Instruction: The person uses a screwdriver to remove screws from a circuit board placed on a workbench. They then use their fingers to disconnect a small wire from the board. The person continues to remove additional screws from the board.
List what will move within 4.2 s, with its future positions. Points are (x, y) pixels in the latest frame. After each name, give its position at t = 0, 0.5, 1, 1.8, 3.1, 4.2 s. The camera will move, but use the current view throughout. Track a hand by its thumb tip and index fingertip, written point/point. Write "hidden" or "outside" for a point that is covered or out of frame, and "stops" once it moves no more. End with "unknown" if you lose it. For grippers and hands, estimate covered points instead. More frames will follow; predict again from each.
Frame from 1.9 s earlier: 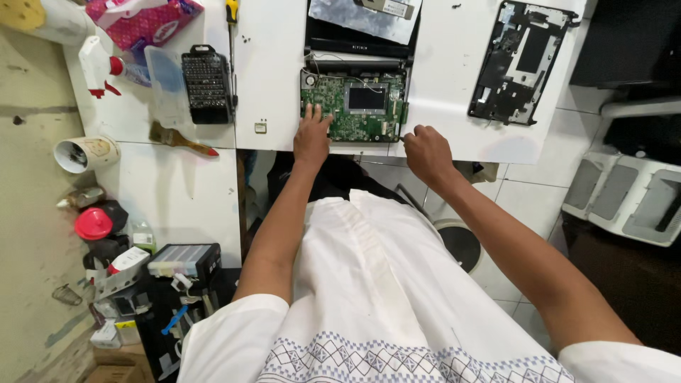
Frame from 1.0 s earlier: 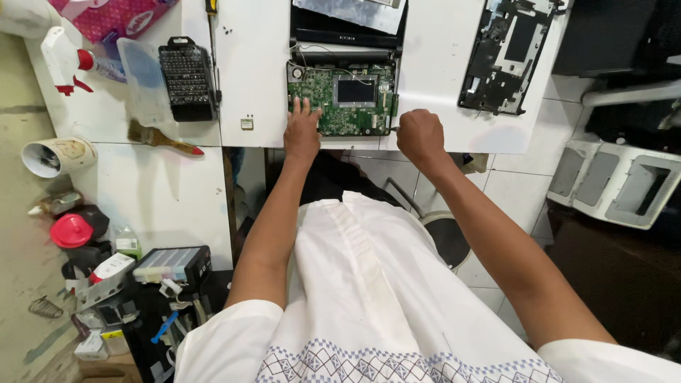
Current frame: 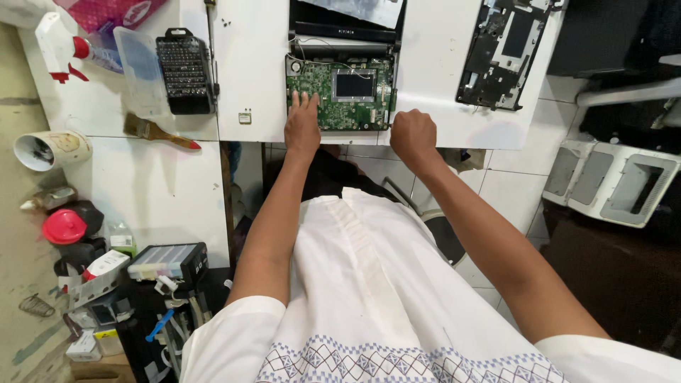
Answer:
left hand: (312, 126)/(315, 95) (313, 128)/(314, 97) (314, 127)/(315, 98) (313, 125)/(313, 90) (311, 121)/(298, 67) (315, 76)/(278, 11)

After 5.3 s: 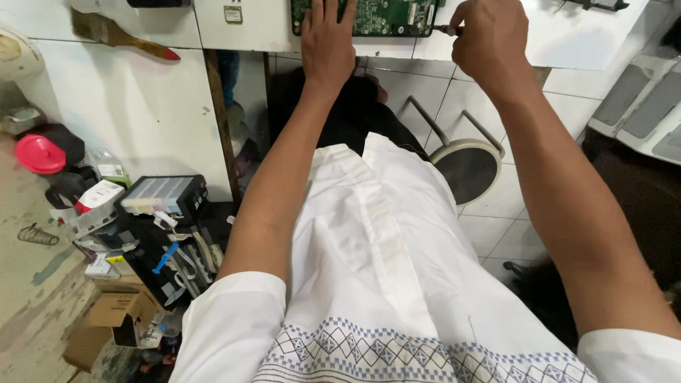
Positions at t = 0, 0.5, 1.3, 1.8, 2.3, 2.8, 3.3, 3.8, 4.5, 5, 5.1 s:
small black precision screwdriver: (447, 30) (440, 34) (438, 32) (442, 34) (434, 33) (439, 28) (437, 33) (436, 31) (440, 35) (437, 32) (434, 23)
left hand: (341, 32)/outside (332, 32)/outside (336, 39)/outside (344, 43)/outside (346, 42)/outside (342, 39)/outside (347, 45)/outside (345, 43)/outside (346, 50)/outside (344, 48)/outside (344, 42)/outside
right hand: (470, 38)/(456, 31) (454, 35)/(477, 51) (445, 26)/(468, 47) (453, 33)/(472, 53) (450, 31)/(463, 46) (453, 39)/(460, 46) (447, 42)/(453, 55) (447, 33)/(449, 55) (459, 51)/(459, 58) (449, 35)/(452, 55) (448, 33)/(446, 39)

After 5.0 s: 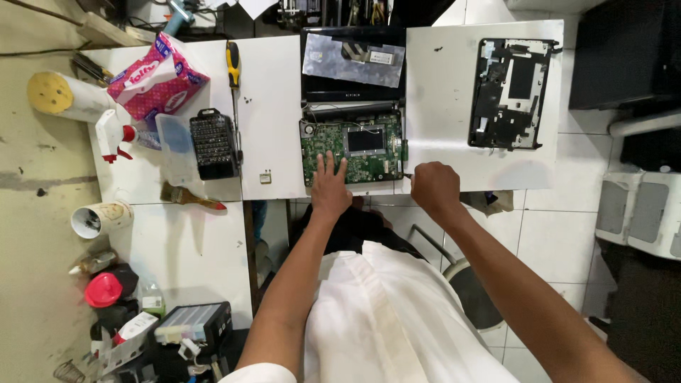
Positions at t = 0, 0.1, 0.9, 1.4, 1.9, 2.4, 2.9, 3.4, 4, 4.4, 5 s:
left hand: (346, 192)/(343, 160) (345, 188)/(343, 157) (349, 193)/(344, 159) (345, 186)/(344, 160) (346, 177)/(343, 157) (346, 176)/(345, 149) (344, 176)/(345, 150) (345, 176)/(345, 150) (350, 178)/(347, 151) (343, 181)/(349, 153) (335, 178)/(347, 153)
right hand: (418, 177)/(424, 189) (417, 176)/(416, 180) (416, 177)/(415, 192) (413, 174)/(424, 183) (421, 179)/(425, 185) (418, 179)/(420, 186) (425, 178)/(427, 183) (418, 176)/(422, 186) (422, 176)/(425, 181) (423, 180)/(429, 190) (412, 191)/(415, 191)

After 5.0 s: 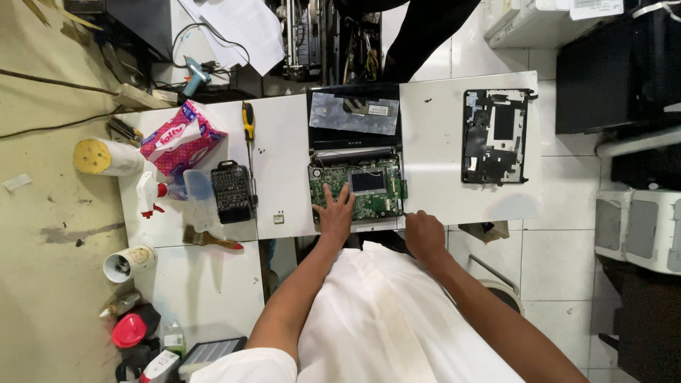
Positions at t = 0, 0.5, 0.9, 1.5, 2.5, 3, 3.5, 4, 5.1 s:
small black precision screwdriver: (405, 215) (408, 215) (407, 214) (412, 214) (416, 221) (406, 218) (403, 221) (410, 215) (422, 221)
right hand: (413, 230)/(416, 229) (417, 220)/(422, 228) (418, 215)/(420, 224) (427, 217)/(430, 224) (421, 231)/(420, 224) (411, 233)/(409, 233) (406, 237)/(408, 240) (422, 218)/(427, 228) (425, 227)/(424, 222)

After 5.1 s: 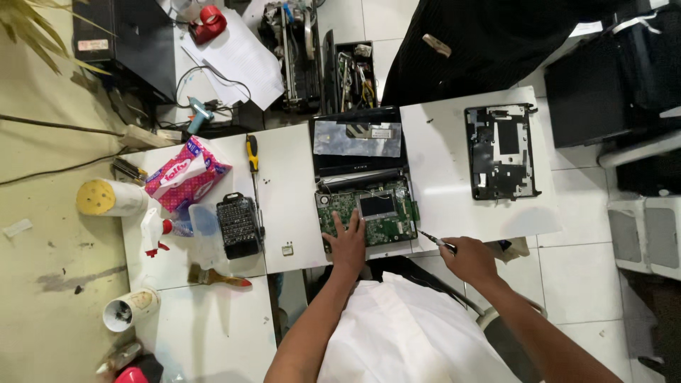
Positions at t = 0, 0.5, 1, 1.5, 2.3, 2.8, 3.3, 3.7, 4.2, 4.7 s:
small black precision screwdriver: (438, 242) (439, 242) (438, 243) (435, 242) (436, 240) (434, 243) (419, 237) (423, 239) (418, 226) (423, 232)
left hand: (355, 246)/(362, 220) (357, 244)/(363, 217) (357, 244)/(363, 217) (357, 247)/(363, 220) (356, 248)/(364, 221) (357, 247)/(364, 222) (356, 246)/(364, 222) (355, 246)/(364, 223) (362, 243)/(368, 223) (423, 245)/(434, 242)
right hand: (442, 248)/(441, 242) (443, 247)/(440, 239) (442, 247)/(440, 238) (439, 250)/(437, 243) (440, 244)/(441, 242) (443, 248)/(440, 242) (425, 253)/(426, 253) (433, 250)/(441, 257) (423, 247)/(425, 250) (433, 241)/(433, 236)

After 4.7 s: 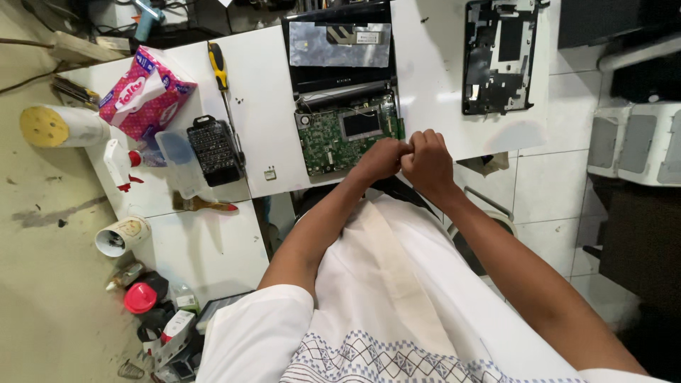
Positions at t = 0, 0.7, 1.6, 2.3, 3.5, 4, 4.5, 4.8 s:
left hand: (404, 161)/(415, 157) (362, 153)/(364, 147) (363, 163)/(366, 146) (364, 166)/(366, 147) (365, 163)/(366, 144) (366, 164)/(367, 145) (346, 159)/(340, 141) (340, 164)/(328, 143)
right hand: (413, 158)/(413, 152) (417, 160)/(418, 159) (414, 151)/(417, 163) (405, 150)/(421, 154) (418, 163)/(421, 164) (418, 163)/(415, 162) (418, 157)/(420, 157) (421, 159)/(423, 157)

